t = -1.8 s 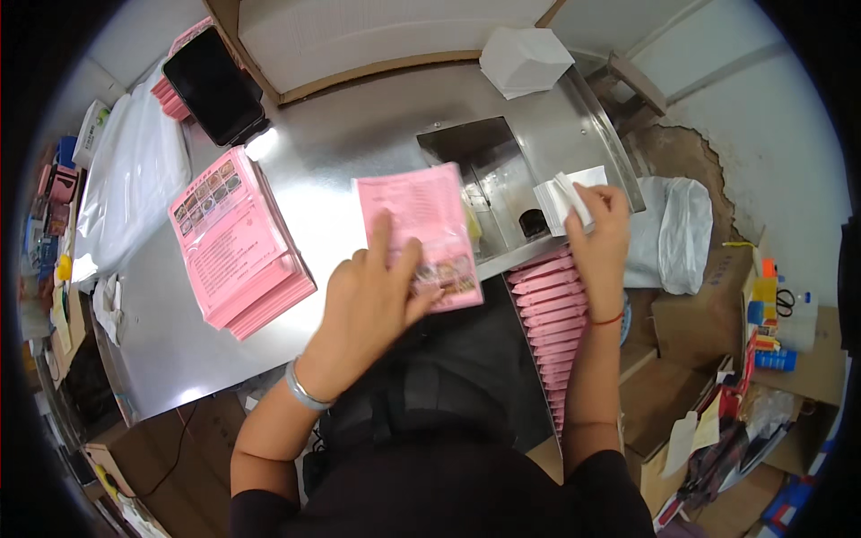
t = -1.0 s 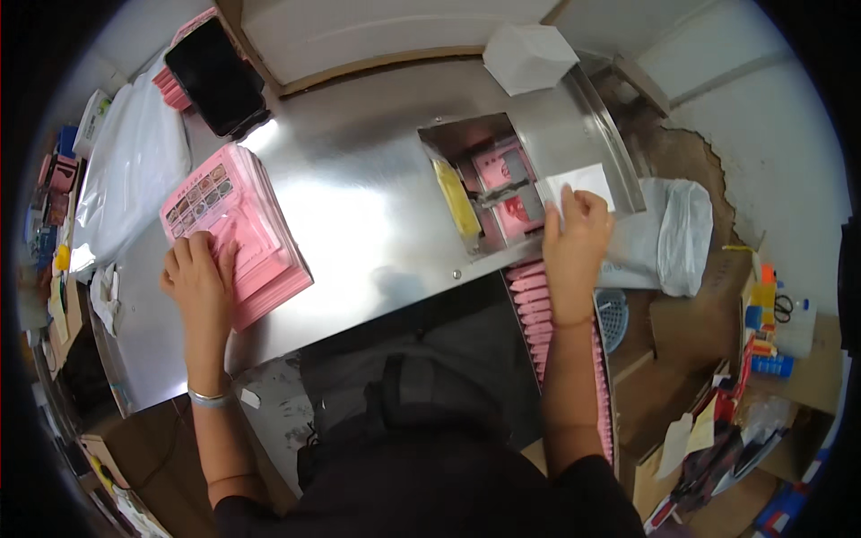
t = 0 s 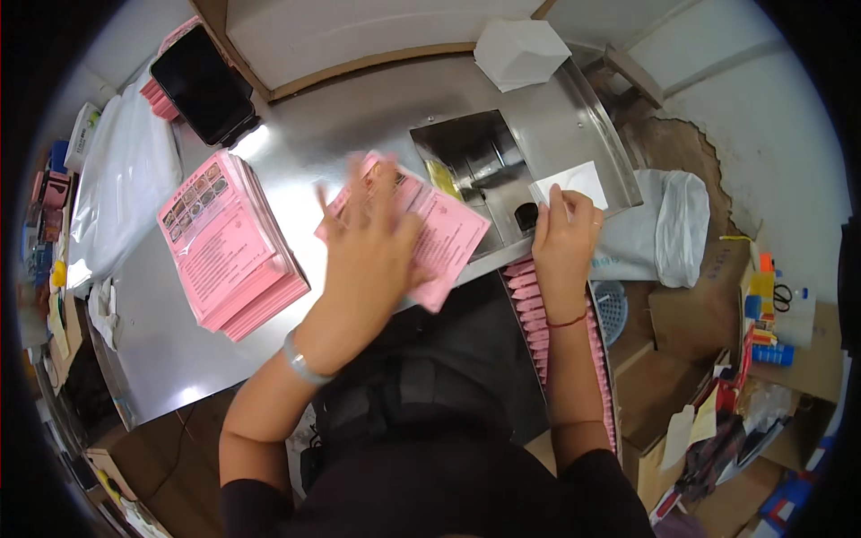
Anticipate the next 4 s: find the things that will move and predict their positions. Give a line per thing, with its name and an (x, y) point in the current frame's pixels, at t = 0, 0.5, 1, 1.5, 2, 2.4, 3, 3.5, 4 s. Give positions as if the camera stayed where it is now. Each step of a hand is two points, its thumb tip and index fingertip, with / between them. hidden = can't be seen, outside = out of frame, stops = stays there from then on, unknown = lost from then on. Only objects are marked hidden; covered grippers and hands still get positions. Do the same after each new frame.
pink printed sleeve: (406, 231) (429, 239) (487, 190) (487, 190) hidden hidden hidden hidden hidden
pink printed sleeve: (217, 237) (217, 237) (217, 237) (429, 243) (392, 225) (409, 222) (440, 253) (503, 179) (503, 179)
pink printed sleeve: hidden hidden hidden (215, 239) (215, 239) (215, 239) (215, 239) (215, 239) (236, 233)
folded white tissues: (569, 188) (428, 290) hidden hidden hidden hidden hidden hidden hidden
folded white tissues: hidden hidden hidden (559, 203) (392, 244) hidden hidden hidden hidden
stack of white tissues: (521, 52) (521, 52) (521, 52) (521, 52) (521, 52) (524, 81) (562, 126) stops
left hand: (420, 260)/(396, 210) (398, 285)/(404, 231) (224, 236)/(199, 222) (439, 283)/(422, 256) (402, 281)/(402, 261) (420, 257)/(396, 206) (424, 295)/(447, 233) (246, 313)/(231, 266) (242, 250)/(221, 226)
right hand: (549, 210)/(554, 191) (486, 254)/(476, 218) (518, 200)/(525, 189) (564, 215)/(560, 191) (408, 227)/(395, 216) (521, 56)/(530, 61) (451, 258)/(438, 241) (547, 192)/(558, 176) (544, 113)/(556, 100)

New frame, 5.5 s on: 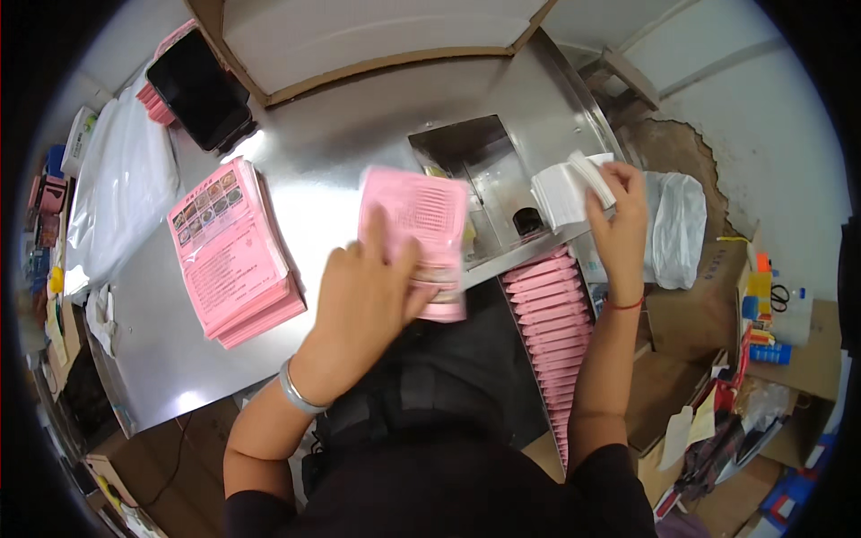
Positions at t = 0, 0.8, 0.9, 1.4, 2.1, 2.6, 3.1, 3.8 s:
pink printed sleeve: (414, 242) (499, 192) (499, 192) (499, 192) hidden hidden hidden hidden
pink printed sleeve: (227, 247) (212, 242) (246, 232) (401, 246) (422, 250) (433, 265) (475, 204) (475, 204)
pink printed sleeve: hidden hidden hidden (220, 247) (220, 247) (220, 247) (220, 247) (403, 249)
folded white tissues: hidden hidden (582, 174) (413, 257) hidden hidden hidden hidden
folded white tissues: hidden hidden hidden hidden (554, 194) (446, 284) hidden hidden
left hand: (419, 296)/(403, 252) (221, 261)/(202, 246) (262, 249)/(245, 245) (384, 295)/(368, 258) (423, 299)/(407, 256) (394, 299)/(411, 255) (261, 255)/(222, 224) (371, 288)/(365, 251)
right hand: (582, 200)/(581, 172) (558, 182)/(565, 168) (559, 188)/(565, 172) (419, 268)/(399, 242) (555, 203)/(555, 181) (467, 299)/(454, 267) (497, 187)/(501, 173) (411, 333)/(385, 312)

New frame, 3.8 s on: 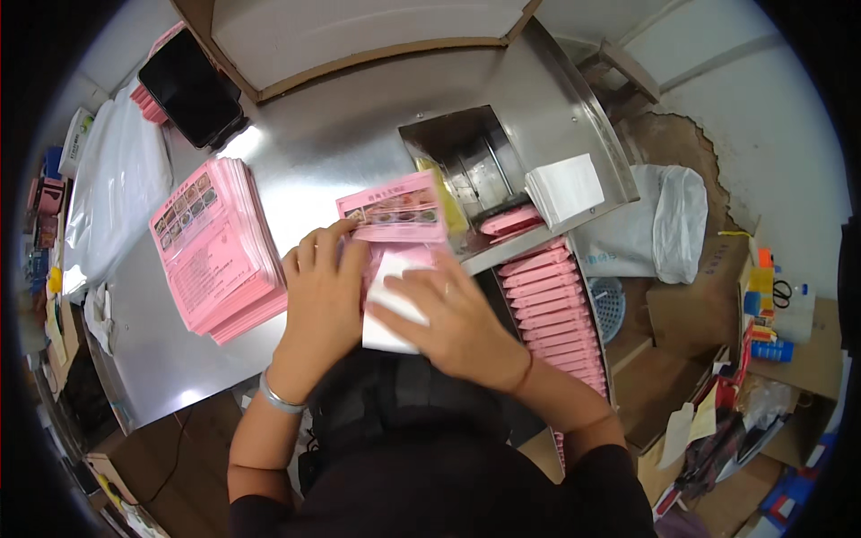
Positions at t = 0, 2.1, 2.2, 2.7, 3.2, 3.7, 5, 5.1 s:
pink printed sleeve: (398, 242) (500, 187) (500, 187) hidden hidden hidden hidden hidden
pink printed sleeve: (206, 243) (197, 246) (229, 228) (397, 246) (408, 245) (394, 236) (452, 181) (453, 190)
folded white tissues: hidden hidden hidden (573, 179) (573, 187) (401, 241) hidden hidden
left hand: (367, 281)/(360, 244) (206, 254)/(188, 247) (244, 244)/(226, 242) (415, 276)/(391, 254) (408, 291)/(399, 254) (393, 285)/(397, 260) (356, 93)/(286, 42) (328, 62)/(254, 33)
right hand: (406, 327)/(379, 305) (552, 189)/(561, 174) (551, 195)/(561, 179) (557, 197)/(559, 182) (578, 204)/(579, 175) (451, 232)/(430, 218) (463, 151)/(464, 148) (486, 72)/(487, 68)

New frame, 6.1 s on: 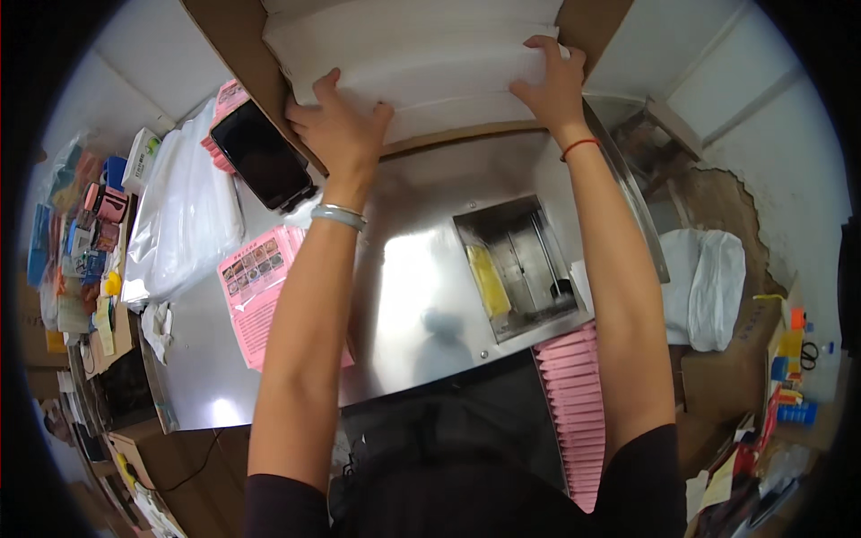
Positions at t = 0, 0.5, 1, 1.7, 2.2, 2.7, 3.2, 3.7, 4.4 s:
pink printed sleeve: (269, 296) (269, 296) (269, 296) (269, 296) (269, 296) (286, 289) (452, 320) (463, 331) (439, 311)
stack of white tissues: (518, 102) (668, 322) (675, 325) (681, 321) (643, 277) (615, 273) stops
stack of white tissues: (358, 129) (561, 163) (542, 120) stops
stack of white tissues: (414, 118) (599, 211) (599, 214) (576, 159) stops
stack of white tissues: (468, 108) (635, 262) (637, 266) (642, 257) (609, 206) stops
folded white tissues: hidden hidden hidden hidden hidden (639, 247) (636, 244) (635, 256) (449, 304)
left hand: (381, 108)/(333, 72) (549, 221)/(556, 167) (583, 242)/(568, 183) (621, 296)/(633, 236) (519, 274)/(504, 258) (283, 296)/(265, 279) (462, 355)/(444, 329) (446, 362)/(456, 326) (432, 352)/(439, 300)
right hand: (516, 86)/(526, 44) (632, 333)/(664, 329) (623, 334)/(654, 325) (630, 304)/(662, 315) (610, 289)/(633, 265) (627, 267)/(629, 258) (623, 265)/(627, 255) (621, 280)/(631, 255) (499, 311)/(489, 294)

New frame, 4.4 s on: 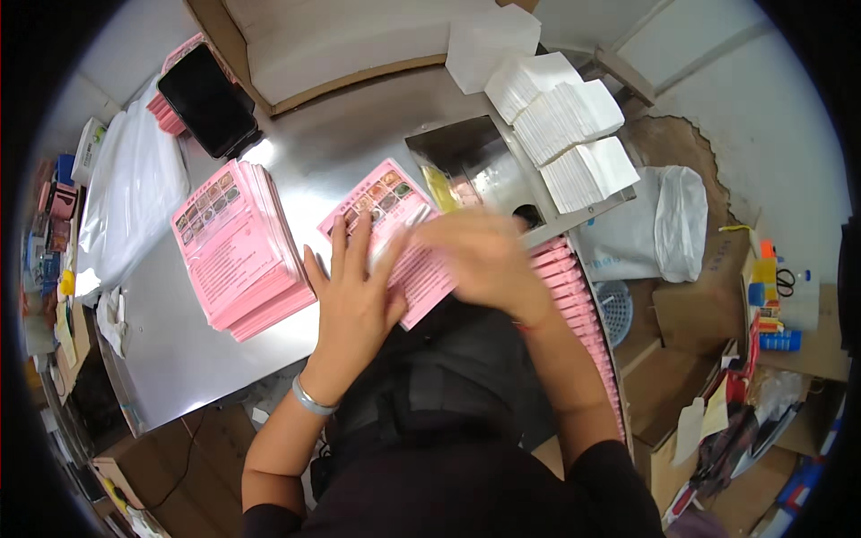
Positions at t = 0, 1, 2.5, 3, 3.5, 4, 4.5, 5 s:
pink printed sleeve: (397, 242) (431, 205) (511, 228) hidden hidden hidden hidden hidden
pink printed sleeve: (226, 245) (226, 245) (430, 259) (418, 245) (433, 255) (466, 194) (466, 194) hidden
pink printed sleeve: hidden hidden (239, 235) (239, 235) (239, 235) (239, 235) (422, 246) (414, 253)
folded white tissues: hidden hidden (581, 196) (422, 237) hidden hidden hidden hidden
folded white tissues: hidden hidden hidden (587, 179) (566, 214) hidden hidden hidden
folded white tissues: hidden hidden hidden hidden hidden hidden (584, 180) (419, 304)
left hand: (394, 293)/(396, 229) (443, 277)/(475, 224) (414, 290)/(418, 256) (403, 285)/(416, 255) (414, 289)/(412, 241) (303, 249)/(278, 210) (435, 279)/(415, 256) (389, 293)/(384, 257)
right hand: (463, 230)/(450, 211) (432, 229)/(423, 201) (560, 215)/(562, 184) (548, 203)/(550, 185) (543, 230)/(532, 196) (499, 190)/(501, 179) (571, 198)/(573, 184) (434, 302)/(415, 276)

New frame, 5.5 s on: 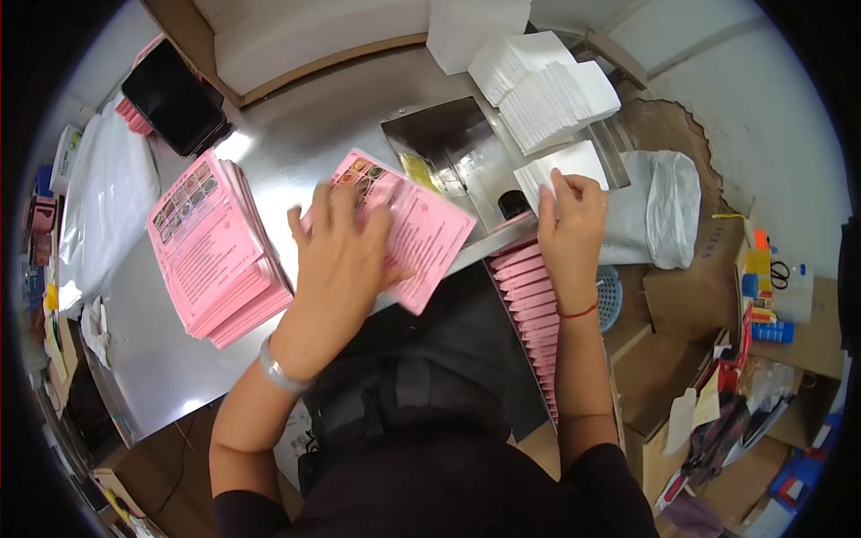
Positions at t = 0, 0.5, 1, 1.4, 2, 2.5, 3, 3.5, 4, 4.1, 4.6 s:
pink printed sleeve: (391, 230) (427, 251) (446, 184) (489, 174) hidden hidden hidden hidden hidden hidden hidden
pink printed sleeve: (206, 241) (206, 241) (206, 241) (344, 230) (391, 230) (391, 230) (420, 215) (500, 217) (500, 217) (500, 217) hidden
pink printed sleeve: hidden hidden hidden (198, 248) (198, 248) (198, 248) (198, 248) (195, 248) (363, 227) (403, 246) (393, 232)
folded white tissues: (576, 165) (562, 189) hidden hidden hidden hidden hidden hidden hidden hidden hidden
folded white tissues: hidden hidden hidden (561, 174) (398, 251) hidden hidden hidden hidden hidden hidden
folded white tissues: hidden hidden hidden hidden hidden hidden hidden (544, 191) (544, 195) (554, 193) (402, 225)
left hand: (402, 265)/(396, 219) (404, 289)/(402, 247) (327, 270)/(304, 239) (338, 258)/(318, 252) (389, 293)/(385, 260) (402, 270)/(373, 226) (430, 289)/(457, 234) (238, 246)/(225, 233) (359, 258)/(342, 242) (408, 270)/(401, 243) (380, 281)/(389, 253)
right hand: (552, 192)/(557, 172) (542, 214)/(538, 181) (464, 176)/(466, 169) (542, 192)/(546, 168) (439, 222)/(425, 203) (547, 199)/(547, 176) (420, 225)/(412, 218) (528, 211)/(538, 183) (545, 212)/(552, 177) (554, 210)/(558, 177) (485, 161)/(482, 141)

